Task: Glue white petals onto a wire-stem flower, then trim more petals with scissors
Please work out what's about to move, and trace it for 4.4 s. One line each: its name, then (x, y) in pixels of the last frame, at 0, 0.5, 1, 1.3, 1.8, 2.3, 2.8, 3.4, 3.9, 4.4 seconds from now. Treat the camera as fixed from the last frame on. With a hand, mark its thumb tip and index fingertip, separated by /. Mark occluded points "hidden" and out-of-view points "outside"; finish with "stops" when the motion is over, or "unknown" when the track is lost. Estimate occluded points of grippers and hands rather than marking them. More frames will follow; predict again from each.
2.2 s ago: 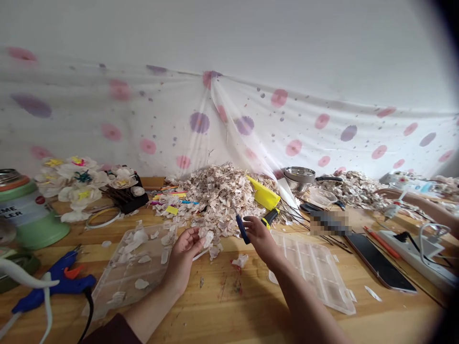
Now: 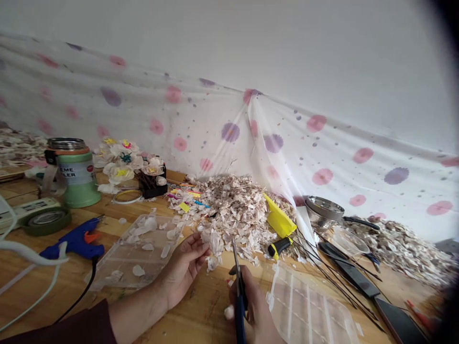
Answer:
blue-handled scissors: (238, 284) (230, 286) (229, 289) (229, 290) (227, 291) (226, 293) (238, 287) (230, 292) stops
white petal: (214, 243) (211, 239) (214, 244) (213, 244) (213, 245) (211, 245) (211, 247) (210, 250) stops
left hand: (211, 245)/(204, 237) (209, 247)/(201, 243) (214, 252)/(206, 249) (214, 252)/(207, 250) (213, 252)/(206, 250) (208, 250)/(204, 248) (206, 245)/(204, 240) stops
right hand: (225, 310)/(224, 272) (218, 305)/(221, 265) (230, 312)/(220, 280) (229, 310)/(217, 280) (226, 308)/(212, 282) (222, 317)/(212, 290) (233, 299)/(224, 284) (223, 311)/(218, 276) (222, 314)/(219, 281) (221, 308)/(214, 288)

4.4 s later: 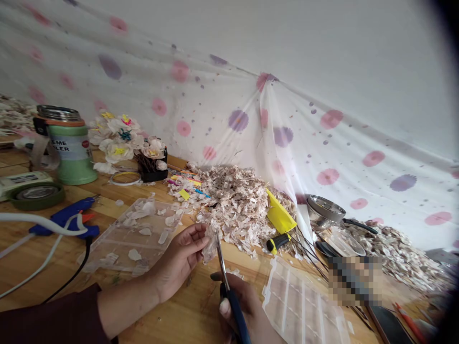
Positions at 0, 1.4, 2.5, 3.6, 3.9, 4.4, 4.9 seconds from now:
blue-handled scissors: (226, 284) (227, 286) (248, 279) (254, 273) (248, 273) (235, 278) (228, 280)
white petal: (209, 244) (209, 246) (224, 279) (231, 271) (221, 260) (208, 246) (211, 250)
left hand: (212, 237)/(208, 228) (212, 240)/(210, 225) (225, 267)/(225, 259) (227, 264)/(226, 264) (222, 261)/(216, 264) (212, 241)/(209, 237) (217, 249)/(214, 246)
right hand: (221, 301)/(212, 278) (214, 305)/(213, 282) (223, 283)/(235, 262) (233, 270)/(242, 260) (230, 274)/(237, 262) (219, 303)/(223, 278) (215, 305)/(216, 265)

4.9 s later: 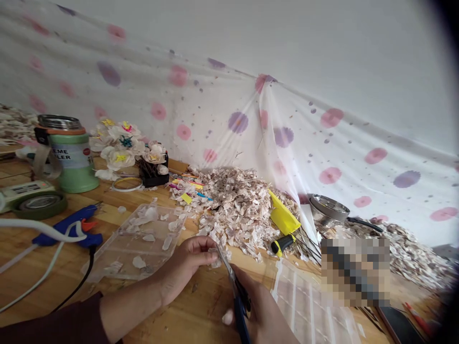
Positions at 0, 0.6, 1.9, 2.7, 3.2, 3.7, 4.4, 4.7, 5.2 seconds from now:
blue-handled scissors: (235, 286) (235, 288) (251, 283) (254, 283) (238, 285) (233, 288) (234, 290) (234, 289) (242, 283)
white petal: (216, 256) (214, 258) (224, 288) (229, 280) (217, 255) (218, 250) (217, 252) (217, 252) (220, 261)
left hand: (222, 255)/(219, 252) (219, 255)/(219, 255) (230, 295)/(230, 268) (231, 279)/(224, 282) (221, 251)/(218, 252) (224, 253)/(220, 255) (222, 251)/(220, 255) (222, 251)/(219, 255) (226, 258)/(221, 261)
right hand: (222, 313)/(221, 271) (225, 317)/(220, 284) (226, 292)/(236, 266) (230, 285)/(241, 267) (224, 306)/(228, 278) (219, 311)/(221, 278) (225, 309)/(222, 293) (225, 305)/(223, 293) (225, 289)/(231, 284)

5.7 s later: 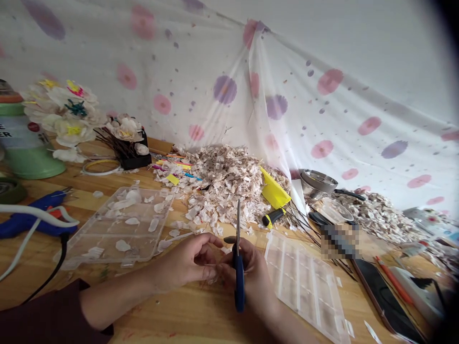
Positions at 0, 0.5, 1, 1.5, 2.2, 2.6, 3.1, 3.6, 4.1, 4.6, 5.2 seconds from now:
blue-handled scissors: (238, 257) (239, 256) (236, 257) (222, 260) (221, 262) (220, 261) (220, 260) (221, 260) (241, 254) (245, 249) (240, 257)
white petal: (215, 271) (216, 259) (207, 235) (202, 228) (202, 228) (201, 227) (203, 224) (203, 224) (215, 262) (217, 261) (208, 231)
left hand: (221, 271)/(223, 249) (220, 256)/(220, 236) (212, 234)/(212, 217) (208, 227)/(209, 207) (208, 227)/(209, 207) (208, 227)/(208, 207) (208, 225)/(208, 206) (207, 226)/(206, 206) (217, 267)/(222, 238) (218, 250)/(222, 235) (215, 237)/(211, 236)
right hand: (214, 266)/(224, 243) (214, 263)/(223, 245) (218, 272)/(223, 261) (208, 291)/(211, 253) (207, 288)/(210, 259) (205, 285)/(210, 264) (205, 282)/(210, 264) (208, 279)/(213, 272) (218, 262)/(229, 244) (222, 257)/(234, 238) (220, 267)/(226, 255)

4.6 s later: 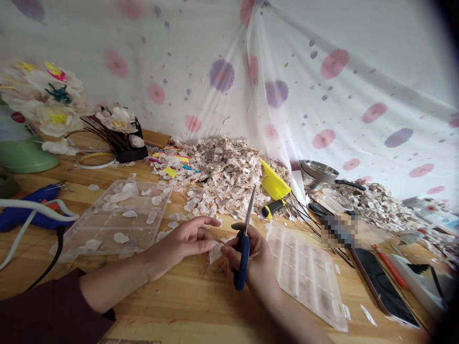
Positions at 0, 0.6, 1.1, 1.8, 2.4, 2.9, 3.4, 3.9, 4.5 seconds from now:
blue-handled scissors: (244, 239) (239, 247) (226, 247) (221, 252) (224, 248) (223, 252) (221, 253) (222, 252) (240, 247)
white petal: (216, 251) (206, 222) (198, 213) (203, 219) (201, 216) (198, 218) (199, 218) (198, 220) (213, 257)
left hand: (217, 240)/(221, 226) (213, 228)/(210, 227) (203, 216)/(201, 218) (207, 223)/(207, 222) (207, 218)/(204, 225) (206, 222)/(204, 222) (207, 224)/(205, 228) (207, 222)/(201, 228) (217, 267)/(221, 247)
right hand: (220, 247)/(233, 229) (219, 257)/(225, 245) (211, 266)/(221, 234) (214, 261)/(216, 232) (211, 258)/(215, 238) (206, 276)/(215, 258) (207, 276)/(215, 265) (206, 269)/(213, 266) (215, 252)/(226, 233)

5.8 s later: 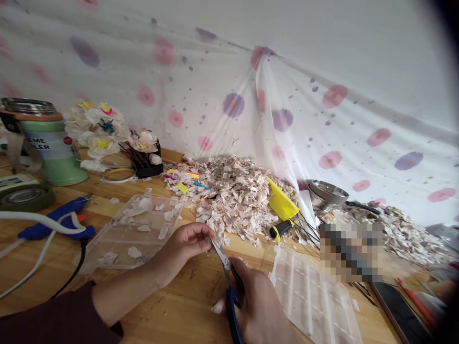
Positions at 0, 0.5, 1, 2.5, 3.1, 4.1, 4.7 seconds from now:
blue-handled scissors: (229, 278) (230, 279) (230, 277) (234, 277) (242, 270) (232, 274) (232, 273)
left hand: (216, 241)/(214, 239) (217, 241)/(215, 244) (217, 238)/(215, 242) (215, 253)/(219, 226) (216, 240)/(216, 220) stops
right hand: (217, 304)/(227, 291) (217, 300)/(224, 289) (224, 292)/(222, 285) (232, 291)/(232, 284) (231, 285)/(237, 280) (224, 288)/(234, 287) (226, 286)/(227, 285)

